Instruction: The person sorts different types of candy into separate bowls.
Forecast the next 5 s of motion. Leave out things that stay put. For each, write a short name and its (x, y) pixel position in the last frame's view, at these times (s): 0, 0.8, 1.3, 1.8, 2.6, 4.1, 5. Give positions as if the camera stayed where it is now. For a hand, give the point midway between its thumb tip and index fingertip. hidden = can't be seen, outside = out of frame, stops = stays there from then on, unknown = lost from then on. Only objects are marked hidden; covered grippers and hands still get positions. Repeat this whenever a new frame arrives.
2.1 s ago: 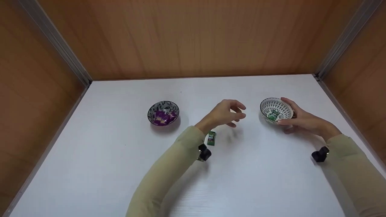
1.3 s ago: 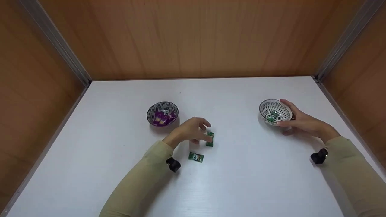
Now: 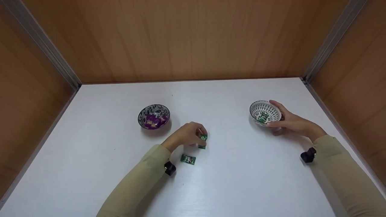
green wrapped candy: (203, 141) (210, 138) (225, 131) (233, 123) (250, 117) (261, 116) (263, 117)
left hand: (203, 140) (210, 138) (225, 130) (233, 122) (250, 114) (257, 108) (260, 111)

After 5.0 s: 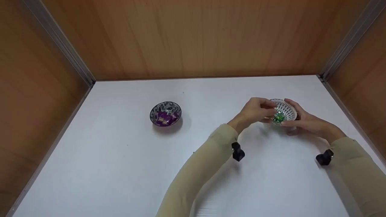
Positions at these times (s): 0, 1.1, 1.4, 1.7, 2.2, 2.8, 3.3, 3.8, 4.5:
green wrapped candy: (199, 157) (199, 157) (199, 157) (199, 157) (203, 157) (203, 157) (204, 155) (208, 156) (238, 131)
left hand: (274, 110) (227, 131) (212, 147) (203, 157) (202, 161) (201, 162) (200, 160) (204, 161) (237, 135)

